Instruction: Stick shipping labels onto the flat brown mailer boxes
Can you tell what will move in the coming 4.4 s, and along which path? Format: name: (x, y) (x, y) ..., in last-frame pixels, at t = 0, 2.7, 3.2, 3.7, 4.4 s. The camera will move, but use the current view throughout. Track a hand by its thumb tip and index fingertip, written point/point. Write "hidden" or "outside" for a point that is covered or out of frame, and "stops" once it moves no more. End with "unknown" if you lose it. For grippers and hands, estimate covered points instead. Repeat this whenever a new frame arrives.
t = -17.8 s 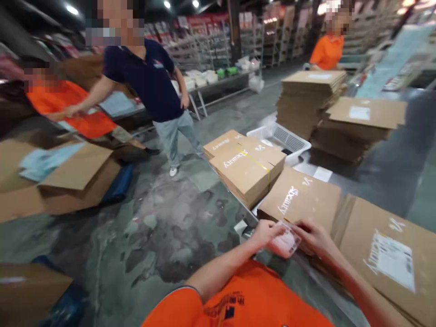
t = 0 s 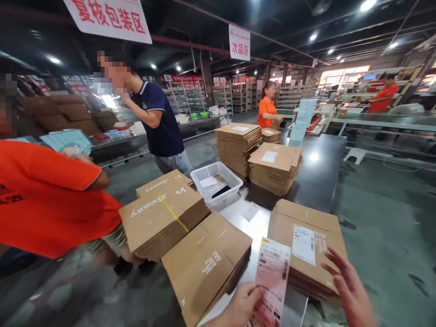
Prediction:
stack of shipping labels: (270, 282) (153, 296) (173, 292) outside outside
flat brown mailer box: (206, 261) (204, 254) (210, 255) (216, 264) (304, 233)
stack of flat brown mailer boxes: (210, 270) (196, 262) (202, 263) (208, 272) (208, 272)
left hand: (267, 286)/(261, 304) (157, 286)/(152, 293) (175, 284)/(175, 289) outside outside
right hand: (331, 272)/(327, 253) (220, 277)/(233, 275) (224, 268)/(237, 262) (238, 278)/(245, 274) (337, 267)/(342, 257)

